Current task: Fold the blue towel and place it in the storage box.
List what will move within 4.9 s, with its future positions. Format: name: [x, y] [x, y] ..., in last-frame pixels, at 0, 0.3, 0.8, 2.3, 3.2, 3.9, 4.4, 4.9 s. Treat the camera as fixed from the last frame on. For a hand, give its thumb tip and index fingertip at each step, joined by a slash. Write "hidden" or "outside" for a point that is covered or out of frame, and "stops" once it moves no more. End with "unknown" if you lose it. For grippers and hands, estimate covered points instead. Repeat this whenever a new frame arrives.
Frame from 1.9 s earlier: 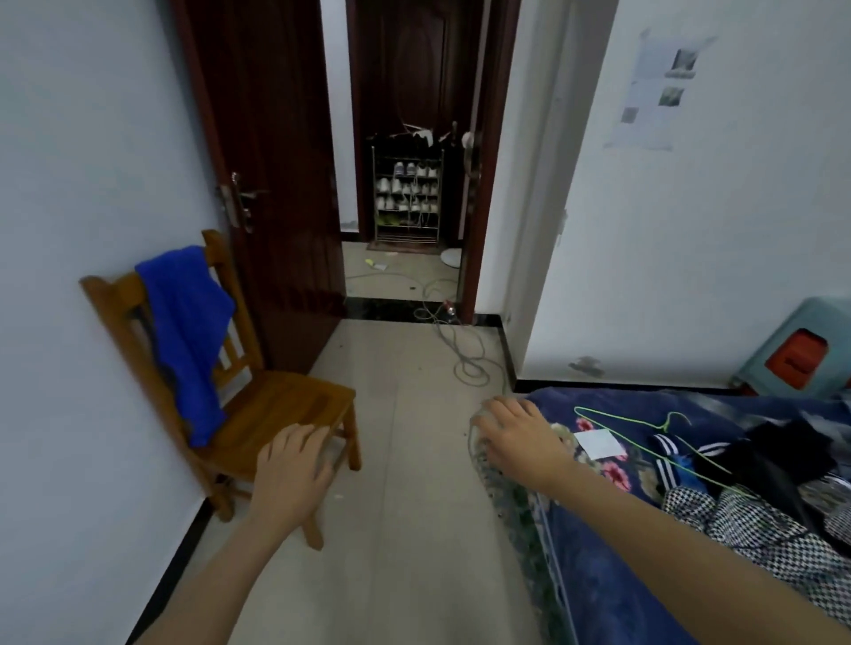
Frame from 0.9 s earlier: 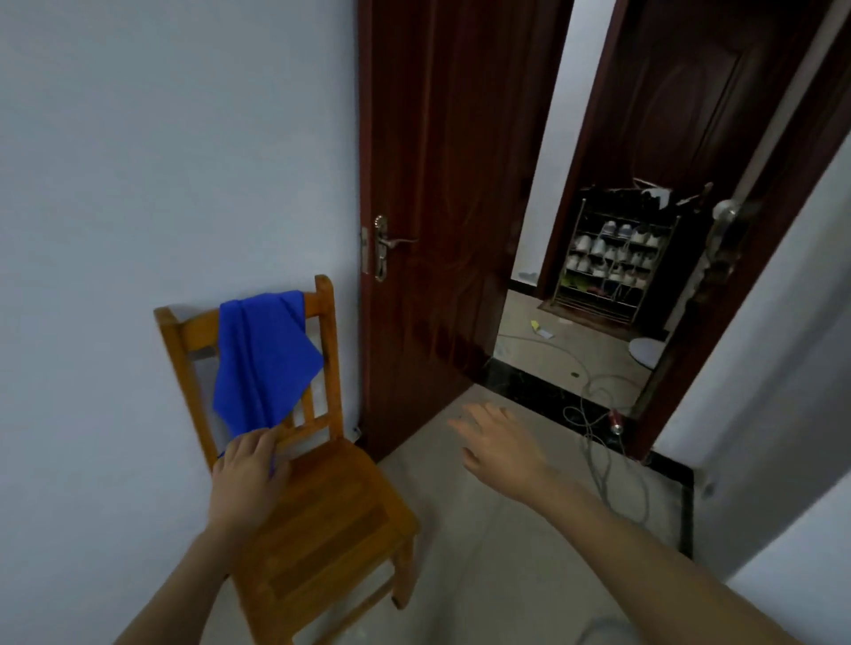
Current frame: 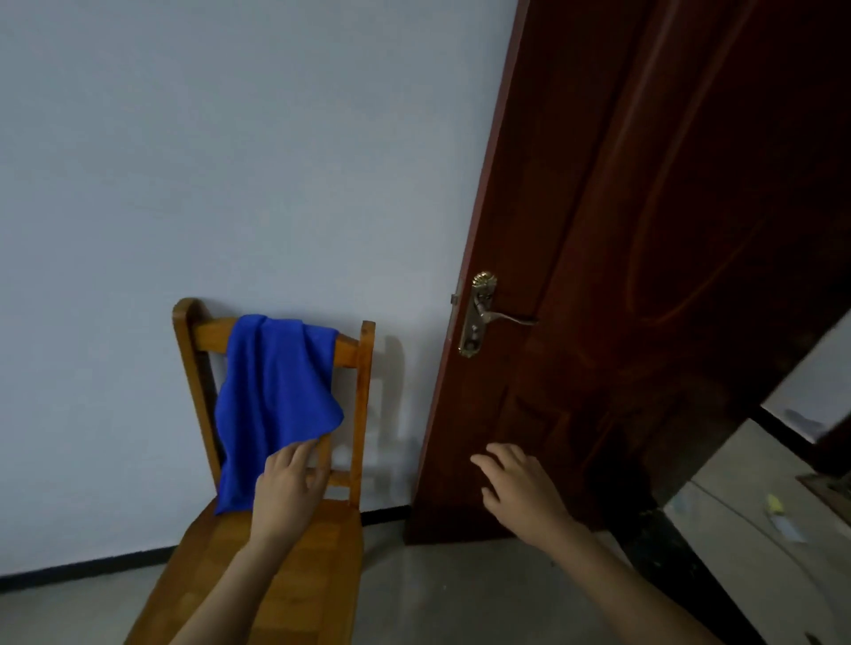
blue towel with white tag: [274, 392] [274, 392] [274, 392] [305, 460] [245, 515] [203, 522] [209, 518] [198, 492]
left hand: [323, 463]/[314, 436] [290, 480]/[272, 457] [296, 368]/[276, 355] [312, 419]/[305, 418] [162, 521]/[171, 508] [28, 553]/[23, 537] [106, 578]/[115, 567] outside/[5, 602]
right hand: [477, 472]/[466, 436] [431, 447]/[416, 419] [352, 343]/[337, 331] [283, 389]/[270, 402] [283, 433]/[287, 434] [271, 398]/[271, 393] [228, 321]/[216, 322] [202, 307]/[199, 309]

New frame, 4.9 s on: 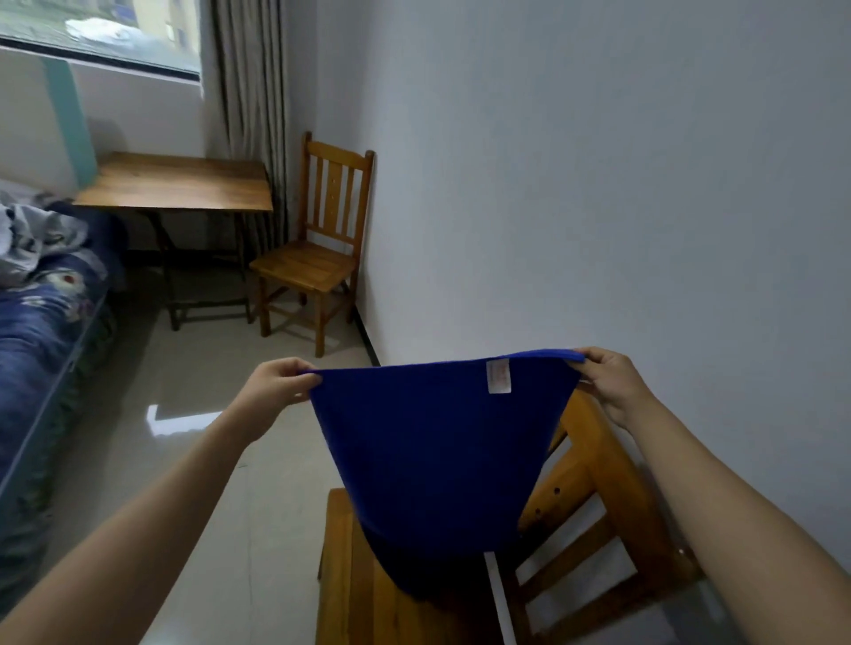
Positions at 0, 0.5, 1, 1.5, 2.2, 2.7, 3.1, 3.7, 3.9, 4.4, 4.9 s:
blue towel with white tag: [436, 463] [441, 341] [435, 330] [435, 467] [419, 620] [402, 578] [401, 593] [400, 599] [401, 591] [400, 596] [400, 587]
left hand: [321, 381]/[326, 381] [336, 192]/[341, 188] [335, 201]/[339, 195] [333, 374]/[339, 370] [320, 587]/[328, 590] [313, 558]/[318, 560] [320, 543]/[322, 544] [326, 531]/[334, 527] [328, 518]/[336, 514] [330, 533]/[324, 529] [327, 517]/[329, 518]
right hand: [564, 359]/[557, 358] [585, 232]/[581, 225] [602, 247]/[596, 244] [596, 389]/[582, 379] [528, 597]/[526, 596] [496, 545]/[491, 554] [469, 537]/[471, 540] [442, 531]/[443, 525] [447, 533]/[448, 525] [448, 534]/[449, 516] [464, 514]/[463, 515]

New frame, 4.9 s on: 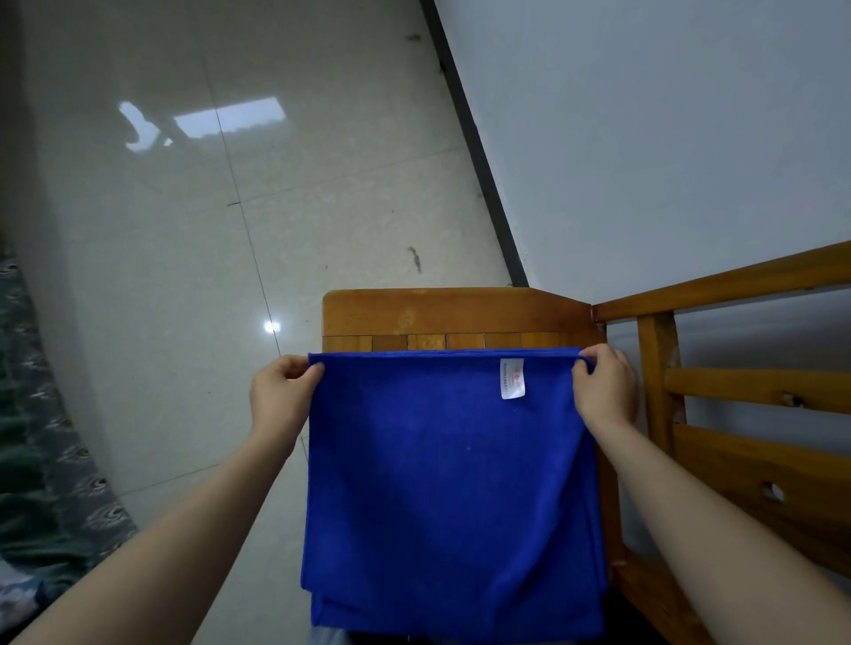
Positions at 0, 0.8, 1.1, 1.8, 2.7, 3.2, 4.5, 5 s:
blue towel with white tag: [452, 489] [450, 490] [410, 280] [437, 433] [441, 449] [447, 446] [443, 440] [447, 447]
left hand: [314, 361]/[319, 359] [307, 391]/[296, 382] outside [259, 546]/[256, 540] [298, 423]/[294, 413] [328, 367]/[336, 371] [315, 419]/[307, 382] [335, 425]/[343, 366]
right hand: [585, 357]/[581, 353] [587, 345]/[577, 339] [749, 204]/[747, 177] [610, 494]/[620, 513] [557, 428]/[581, 394] [536, 377]/[561, 347] [551, 426]/[549, 402] [552, 448]/[541, 442]

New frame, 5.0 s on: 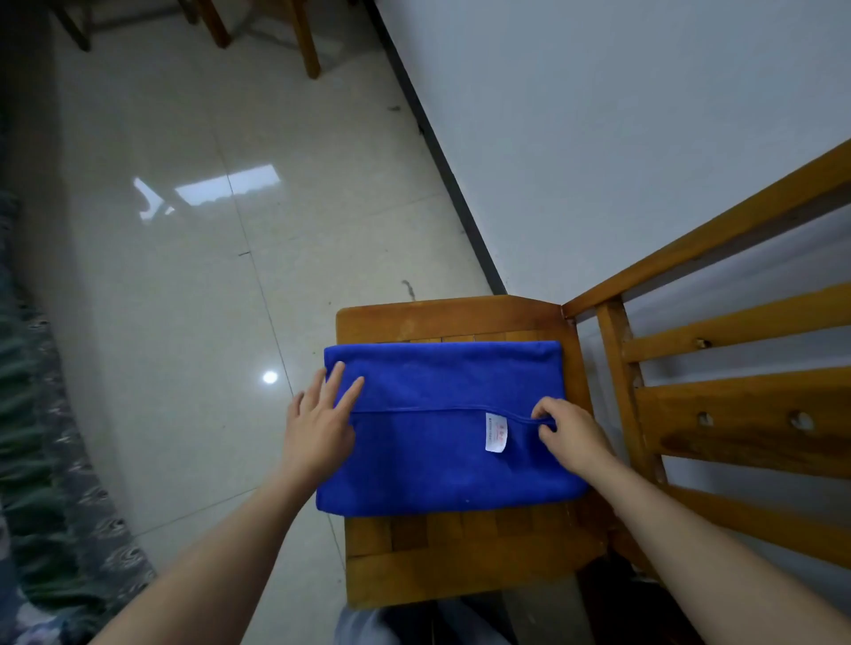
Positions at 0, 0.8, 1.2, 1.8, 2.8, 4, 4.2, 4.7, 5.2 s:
blue towel with white tag: [449, 427] [452, 428] [449, 413] [447, 404] [469, 407] [416, 420] [416, 421] [437, 496] [441, 520]
left hand: [352, 415]/[357, 365] [374, 445]/[379, 442] [312, 392]/[315, 391] [326, 350]/[330, 348] [362, 454]/[329, 415] [396, 444]/[388, 401] [399, 435]/[389, 386] [404, 624]/[415, 508] [394, 612]/[417, 554]
right hand: [539, 421]/[530, 417] [560, 428]/[555, 431] [565, 371]/[570, 366] [541, 337]/[541, 341] [576, 416]/[587, 414] [437, 453]/[442, 402] [428, 432]/[432, 377] [477, 620]/[455, 510] [480, 572]/[473, 563]

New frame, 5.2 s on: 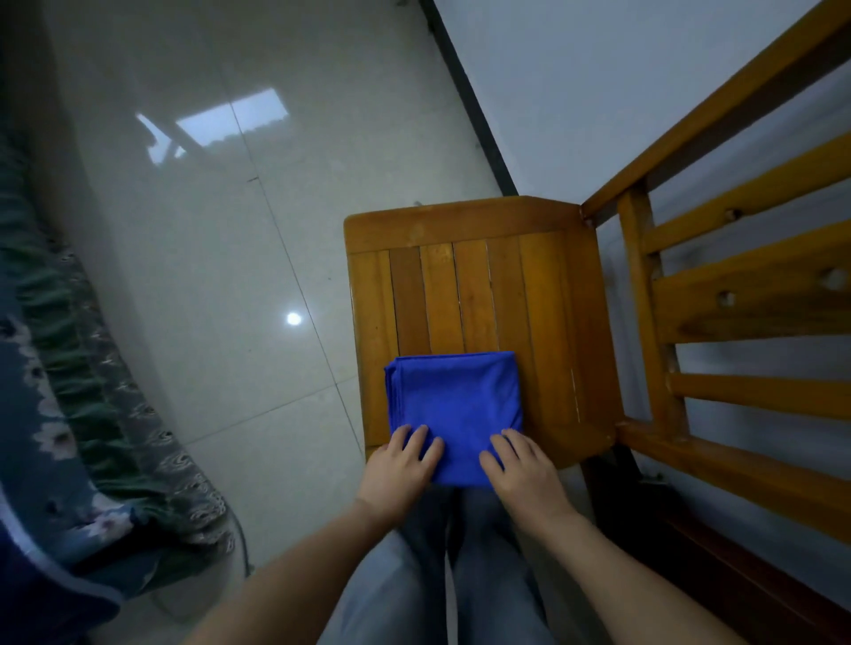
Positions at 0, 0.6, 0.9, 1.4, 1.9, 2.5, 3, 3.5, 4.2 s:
blue towel with white tag: [455, 415] [614, 156] hidden hidden hidden hidden hidden hidden outside
left hand: [412, 495]/[431, 444] [381, 305]/[485, 140] unknown
right hand: [492, 458]/[485, 452] [735, 226]/[801, 156] unknown

